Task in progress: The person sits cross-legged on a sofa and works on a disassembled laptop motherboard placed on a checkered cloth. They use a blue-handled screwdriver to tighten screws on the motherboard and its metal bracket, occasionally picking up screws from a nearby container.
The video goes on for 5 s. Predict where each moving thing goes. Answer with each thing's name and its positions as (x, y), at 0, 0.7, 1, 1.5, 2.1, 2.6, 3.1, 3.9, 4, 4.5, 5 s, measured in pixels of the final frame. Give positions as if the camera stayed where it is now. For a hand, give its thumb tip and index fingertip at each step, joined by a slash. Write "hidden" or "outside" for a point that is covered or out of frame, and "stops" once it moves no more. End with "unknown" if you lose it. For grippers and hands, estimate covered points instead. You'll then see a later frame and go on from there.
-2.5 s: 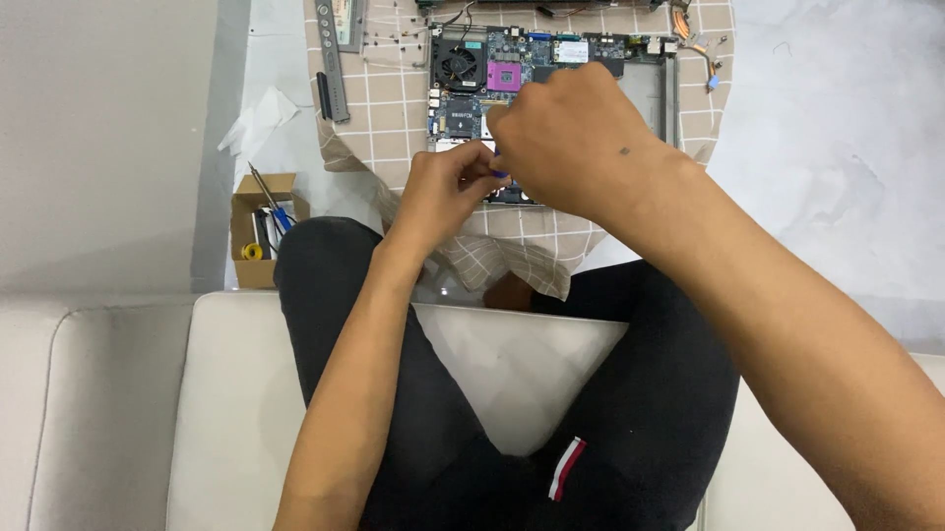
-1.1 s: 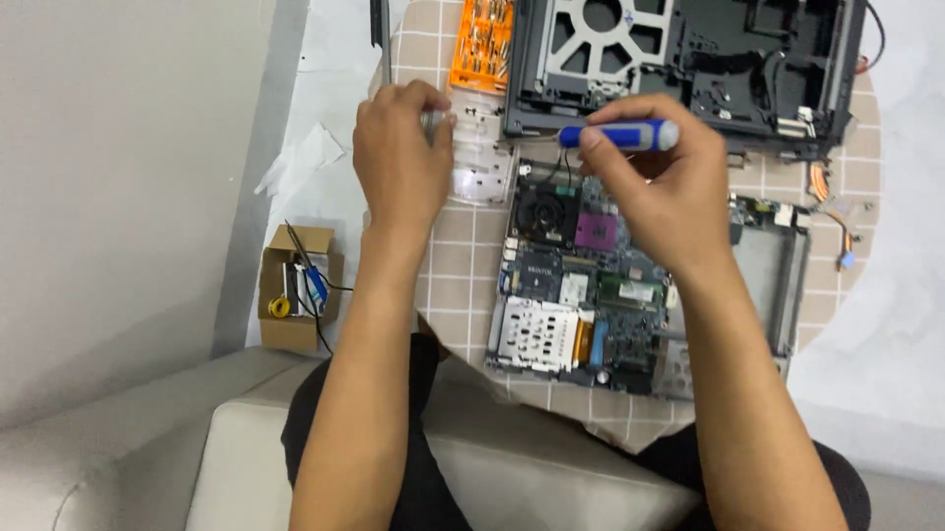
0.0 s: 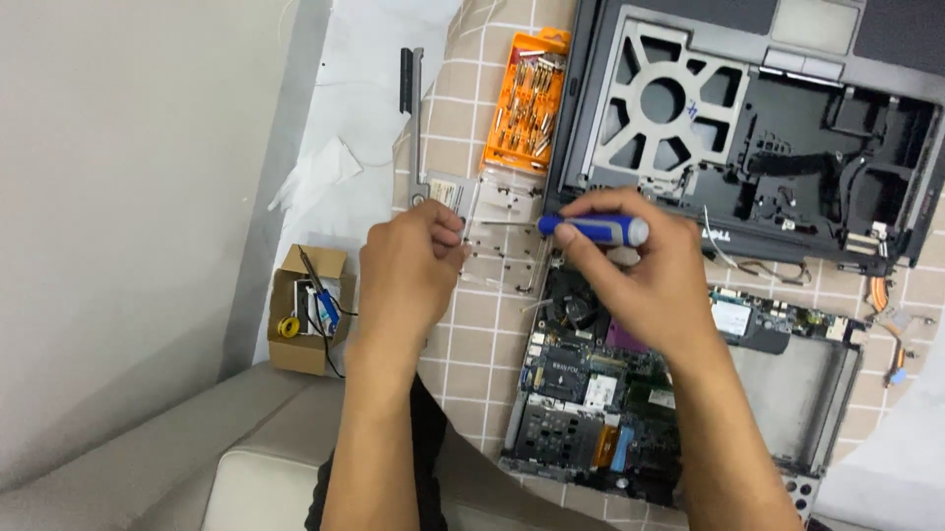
blue-handled screwdriver: (576, 229) (628, 231) (622, 230) (617, 230) (566, 217) (576, 225) (656, 280) outside outside outside outside
small dark screw: hidden hidden hidden hidden (457, 219) (481, 226) (511, 235) outside outside outside outside
left hand: (464, 252)/(462, 236) (473, 229)/(480, 210) (471, 237)/(475, 221) (470, 247)/(475, 234) (458, 228)/(460, 222) (453, 224)/(459, 214) (498, 237)/(517, 231) outside outside outside outside
right hand: (558, 236)/(562, 217) (604, 225)/(622, 223) (604, 224)/(618, 218) (601, 227)/(610, 217) (545, 228)/(557, 200) (561, 240)/(572, 215) (647, 281)/(661, 262) outside outside outside outside

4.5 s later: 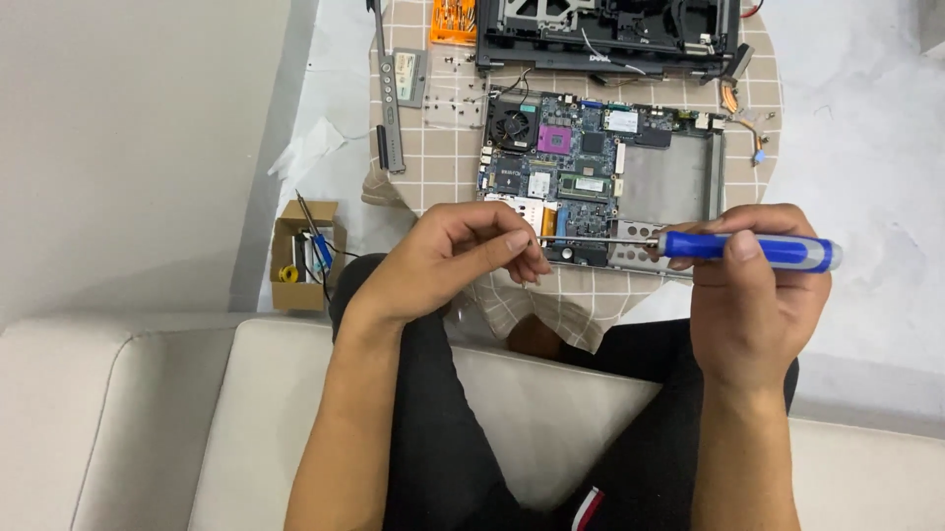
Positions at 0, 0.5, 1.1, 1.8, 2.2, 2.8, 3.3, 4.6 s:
blue-handled screwdriver: (706, 246) (708, 271) (653, 247) (566, 232) (545, 229) (539, 228) (506, 216) (494, 235)
small dark screw: (539, 237) (545, 264) (525, 251) (502, 255) (496, 255) (493, 252) hidden hidden
left hand: (524, 242)/(542, 257) (536, 265)/(552, 281) (513, 245)/(525, 262) (493, 243)/(462, 211) (487, 241)/(475, 228) (487, 241)/(475, 227) (476, 236)/(466, 217) (499, 243)/(500, 236)
right hand: (738, 238)/(724, 231) (735, 259)/(723, 251) (645, 242)/(648, 228) (550, 232)/(558, 224) (529, 227)/(538, 219) (521, 230)/(532, 223) (495, 231)/(509, 215) (488, 210)/(520, 206)

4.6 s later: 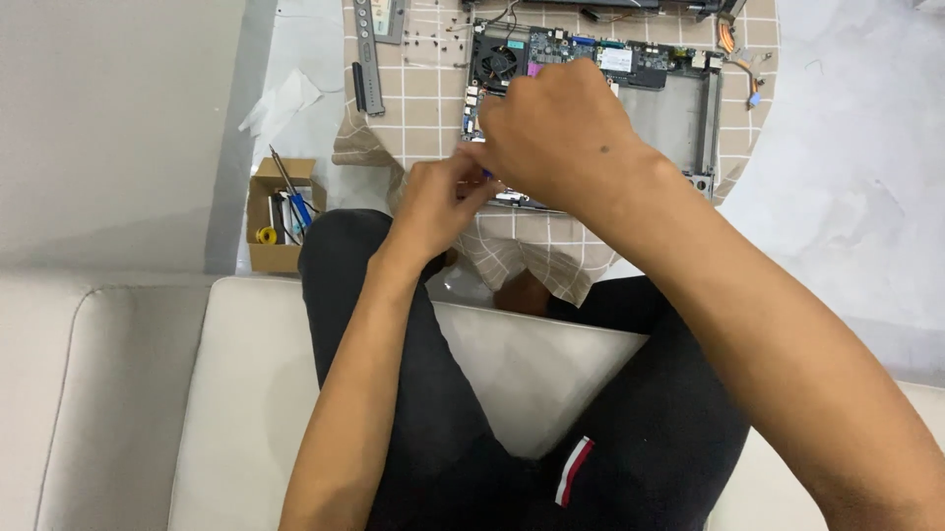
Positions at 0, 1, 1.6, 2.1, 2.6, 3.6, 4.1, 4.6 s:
blue-handled screwdriver: (489, 170) (483, 160) (491, 163) (486, 161) (487, 165) (488, 173) (490, 168) (497, 95)
left hand: (494, 182)/(494, 175) (494, 182)/(483, 187) (488, 186)/(484, 187) (493, 183)/(488, 183) (479, 186)/(485, 189) (491, 187)/(473, 198) (493, 185)/(485, 193) (445, 162)/(457, 147)
right hand: (483, 141)/(517, 138) (484, 168)/(498, 131) (513, 155)/(515, 146) (521, 145)/(510, 138) (492, 149)/(511, 159) (529, 157)/(514, 157) (535, 156)/(513, 149) (632, 181)/(658, 107)

